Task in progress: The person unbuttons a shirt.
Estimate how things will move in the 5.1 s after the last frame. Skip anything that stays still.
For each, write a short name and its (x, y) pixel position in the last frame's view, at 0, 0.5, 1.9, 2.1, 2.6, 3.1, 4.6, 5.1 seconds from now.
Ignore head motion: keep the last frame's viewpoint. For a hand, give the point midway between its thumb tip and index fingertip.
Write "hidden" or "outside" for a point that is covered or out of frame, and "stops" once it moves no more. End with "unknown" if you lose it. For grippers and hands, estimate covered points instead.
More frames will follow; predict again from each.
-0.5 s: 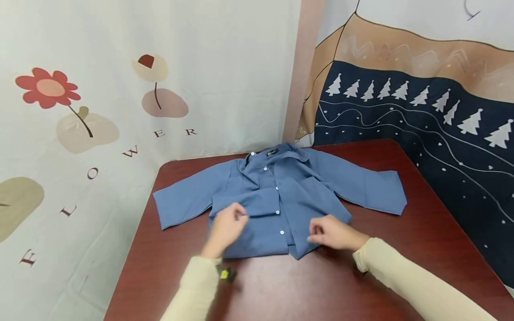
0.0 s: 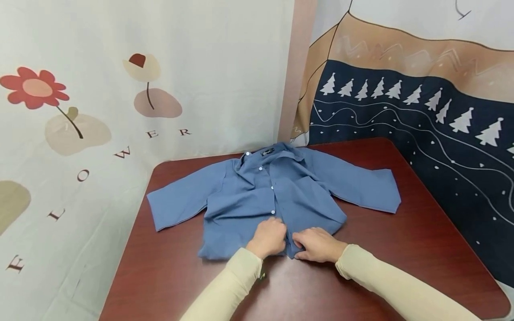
blue button-up shirt: (274, 200) (274, 202) (274, 213) (274, 215) (273, 220) (275, 223) stops
left hand: (274, 240) (273, 249) (256, 250) (255, 237) (253, 236) (249, 216) (243, 226) (254, 201)
right hand: (292, 254) (285, 249) (289, 243) (287, 234) (289, 233) (282, 228) (399, 194) (324, 194)

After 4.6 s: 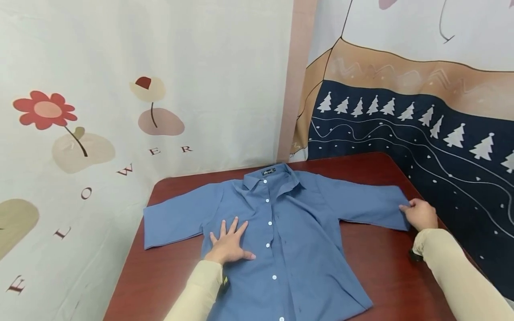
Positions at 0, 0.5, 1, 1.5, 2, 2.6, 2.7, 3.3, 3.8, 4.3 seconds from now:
left hand: (243, 240) (254, 215) (271, 203) (268, 203) (281, 188) (269, 184) (270, 183) (254, 195) (241, 199) unknown
right hand: (399, 207) (324, 208) (305, 220) (309, 214) (298, 225) (302, 233) (301, 232) (265, 273) (271, 249) unknown

